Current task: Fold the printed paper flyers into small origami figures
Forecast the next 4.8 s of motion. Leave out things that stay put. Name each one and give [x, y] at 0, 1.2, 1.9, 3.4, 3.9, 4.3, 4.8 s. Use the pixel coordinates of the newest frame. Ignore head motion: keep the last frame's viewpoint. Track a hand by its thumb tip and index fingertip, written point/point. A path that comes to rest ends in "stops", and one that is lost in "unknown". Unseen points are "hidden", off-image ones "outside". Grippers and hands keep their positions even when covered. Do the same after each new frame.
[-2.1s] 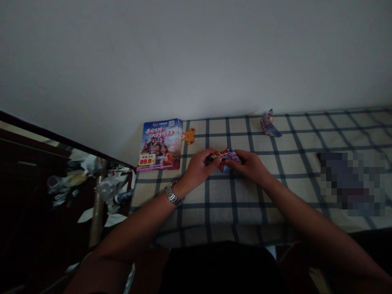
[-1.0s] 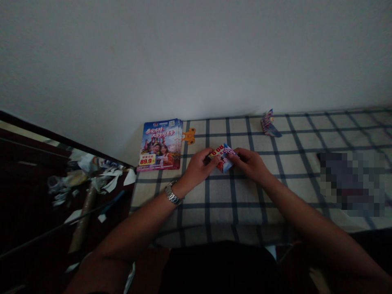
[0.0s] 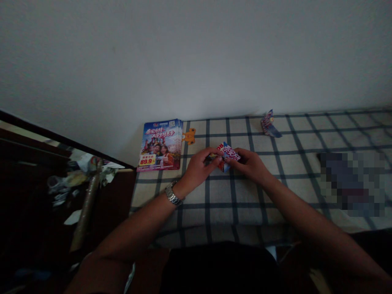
left hand: [221, 159]/[222, 155] [224, 161]/[218, 164] [222, 159]/[217, 161] [218, 157]/[212, 160] [220, 159]/[221, 156] [215, 157]/[217, 154] [213, 160]/[218, 157]
right hand: [226, 160]/[229, 162] [226, 162]/[227, 164] [228, 159]/[229, 163] [229, 159]/[228, 152] [229, 158]/[228, 156] [232, 156]/[230, 153] [228, 164]/[224, 159]

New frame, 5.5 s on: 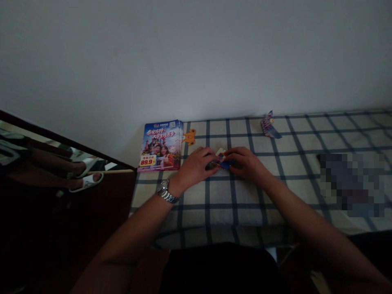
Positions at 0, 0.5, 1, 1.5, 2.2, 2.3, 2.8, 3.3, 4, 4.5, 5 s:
left hand: [219, 168]/[221, 161] [219, 167]/[220, 163] [220, 167]/[219, 164] [220, 167]/[221, 164] [218, 163]/[217, 161] [218, 163]/[216, 161] [217, 162]/[215, 162] [217, 161]/[217, 158] [220, 159]/[219, 157] stops
right hand: [228, 167]/[223, 161] [227, 168]/[223, 161] [229, 168]/[224, 164] [229, 168]/[225, 164] [231, 162]/[229, 162] [231, 162]/[228, 161] [230, 161]/[228, 160] [230, 158]/[227, 155] [226, 161]/[225, 159] [227, 162]/[224, 151] [227, 163]/[225, 153]

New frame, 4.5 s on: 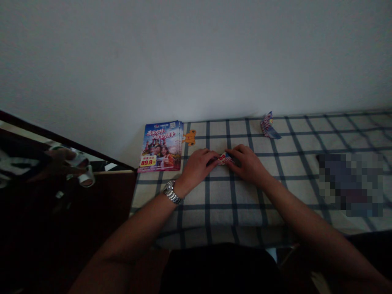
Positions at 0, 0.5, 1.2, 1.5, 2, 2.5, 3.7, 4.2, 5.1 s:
right hand: [227, 162]/[224, 152] [227, 163]/[225, 154] [228, 162]/[225, 154] [227, 163]/[227, 152] [227, 161]/[228, 158] [232, 155]/[234, 154] stops

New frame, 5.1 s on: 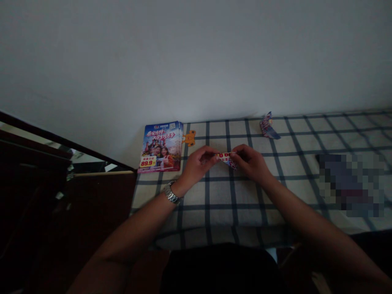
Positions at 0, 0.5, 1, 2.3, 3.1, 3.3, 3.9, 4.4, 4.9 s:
right hand: [231, 155]/[233, 156] [229, 157]/[231, 157] [229, 157]/[231, 157] [228, 158]/[230, 158] [229, 158]/[230, 158] [228, 159]/[230, 159] [226, 162]/[226, 161] [230, 157]/[230, 156] [229, 157]/[229, 157]

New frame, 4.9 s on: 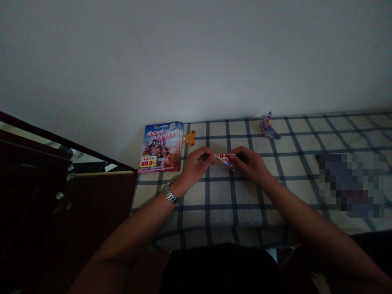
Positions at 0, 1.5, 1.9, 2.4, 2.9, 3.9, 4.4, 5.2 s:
left hand: [218, 156]/[215, 161] [219, 159]/[216, 161] [219, 159]/[217, 160] [221, 162]/[218, 161] [222, 162]/[218, 163] [223, 162]/[222, 161] [220, 160]/[217, 160] [223, 163]/[223, 158]
right hand: [229, 157]/[230, 157] [228, 161]/[227, 154] [225, 164]/[228, 164] [226, 164]/[228, 164] [225, 165]/[227, 164] [226, 162]/[231, 169] [227, 162]/[226, 163] [227, 163]/[227, 166]

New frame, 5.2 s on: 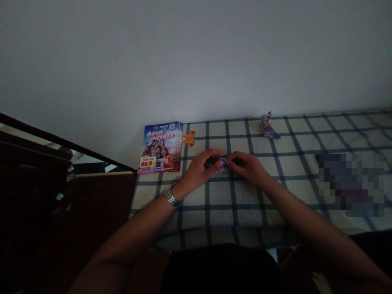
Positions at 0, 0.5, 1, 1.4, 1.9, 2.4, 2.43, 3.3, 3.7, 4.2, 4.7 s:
left hand: [223, 163]/[222, 158] [221, 160]/[217, 160] [218, 157]/[215, 158] [217, 156]/[214, 157] [216, 156]/[214, 156] [217, 156]/[214, 155] [217, 156]/[213, 155] [218, 156]/[215, 156] stops
right hand: [227, 164]/[227, 166] [225, 164]/[225, 162] [228, 160]/[227, 161] [228, 159]/[228, 161] [232, 155]/[231, 158] [232, 155]/[232, 158] [232, 154]/[232, 158] [230, 158]/[227, 162] [231, 157]/[228, 163] [227, 161]/[229, 164] [228, 161]/[227, 164]

